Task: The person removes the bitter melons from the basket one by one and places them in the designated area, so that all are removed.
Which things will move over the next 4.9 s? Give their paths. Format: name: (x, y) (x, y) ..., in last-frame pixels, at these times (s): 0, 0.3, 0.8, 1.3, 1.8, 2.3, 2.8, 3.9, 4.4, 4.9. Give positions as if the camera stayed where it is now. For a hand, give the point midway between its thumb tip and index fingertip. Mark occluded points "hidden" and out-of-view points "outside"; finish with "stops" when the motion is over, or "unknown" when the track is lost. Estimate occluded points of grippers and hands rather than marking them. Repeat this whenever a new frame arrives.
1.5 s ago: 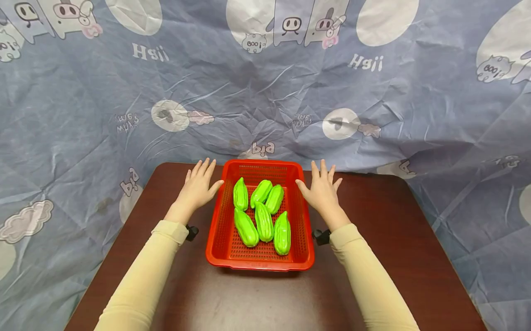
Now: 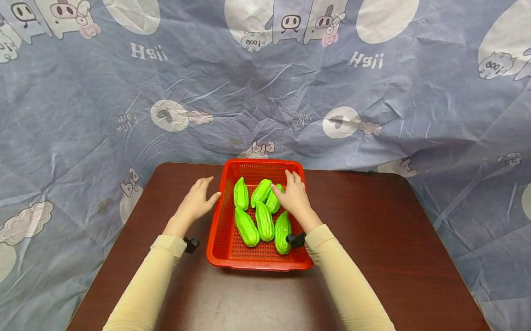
green bitter melon: (274, 200) (274, 200) (274, 200) (275, 197) (275, 196) (276, 195) (276, 195) (300, 172) (320, 176) (324, 189)
left hand: (222, 185) (223, 188) (225, 192) stops
right hand: (285, 177) (285, 181) (284, 186) (283, 192) (280, 195) (282, 197) (284, 196) (308, 174) (329, 178) (333, 193)

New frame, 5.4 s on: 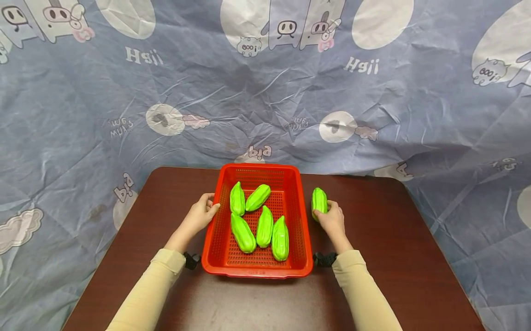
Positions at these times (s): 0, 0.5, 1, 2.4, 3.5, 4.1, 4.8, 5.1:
right hand: (328, 206) (326, 209) (325, 212) (332, 191) (295, 203) (284, 211) (285, 221) (286, 226)

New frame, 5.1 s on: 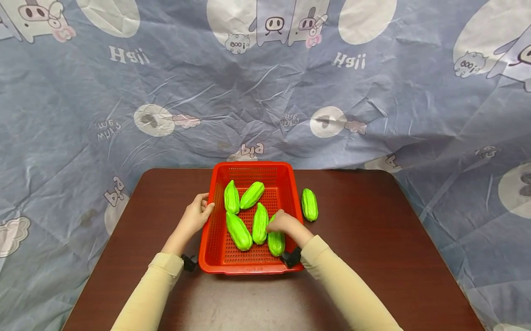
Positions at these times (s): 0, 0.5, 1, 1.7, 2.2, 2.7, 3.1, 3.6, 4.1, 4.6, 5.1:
green bitter melon: (276, 235) (276, 235) (274, 233) (271, 210) (283, 197) (299, 191) (312, 190) (322, 192) (327, 196) (329, 202) (328, 206)
right hand: (281, 222) (278, 230) (279, 225) (278, 200) (291, 187) (308, 182) (321, 182) (331, 185) (336, 190) (337, 196) (336, 200)

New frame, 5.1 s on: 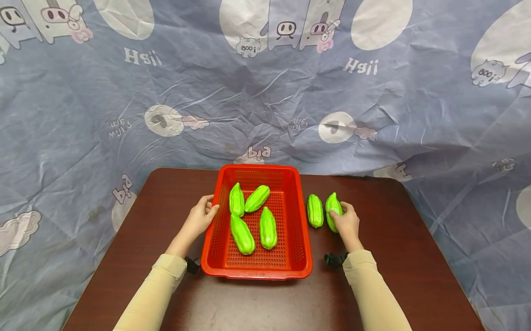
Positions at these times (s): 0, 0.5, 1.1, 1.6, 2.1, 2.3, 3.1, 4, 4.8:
right hand: (343, 207) (340, 209) (340, 210) (342, 198) (329, 184) (320, 181) (287, 184) (272, 196) (270, 207)

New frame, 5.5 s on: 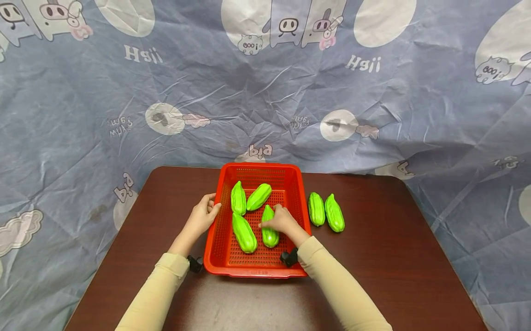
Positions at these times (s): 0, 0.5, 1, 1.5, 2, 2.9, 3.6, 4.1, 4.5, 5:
green bitter melon: (270, 227) (269, 227) (271, 223) (271, 211) (278, 200) (305, 189) (331, 191) (344, 196) (349, 202) (352, 208)
right hand: (272, 217) (272, 220) (273, 216) (275, 204) (282, 193) (312, 183) (340, 186) (353, 191) (357, 197) (360, 203)

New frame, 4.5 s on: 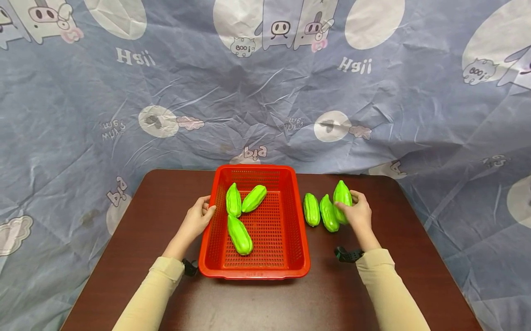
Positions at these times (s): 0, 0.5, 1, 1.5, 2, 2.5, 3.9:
green bitter melon: (343, 202) (346, 208) (347, 214) (346, 218) stops
right hand: (351, 197) (354, 203) (356, 209) (354, 213) (352, 212) (353, 212) (345, 185)

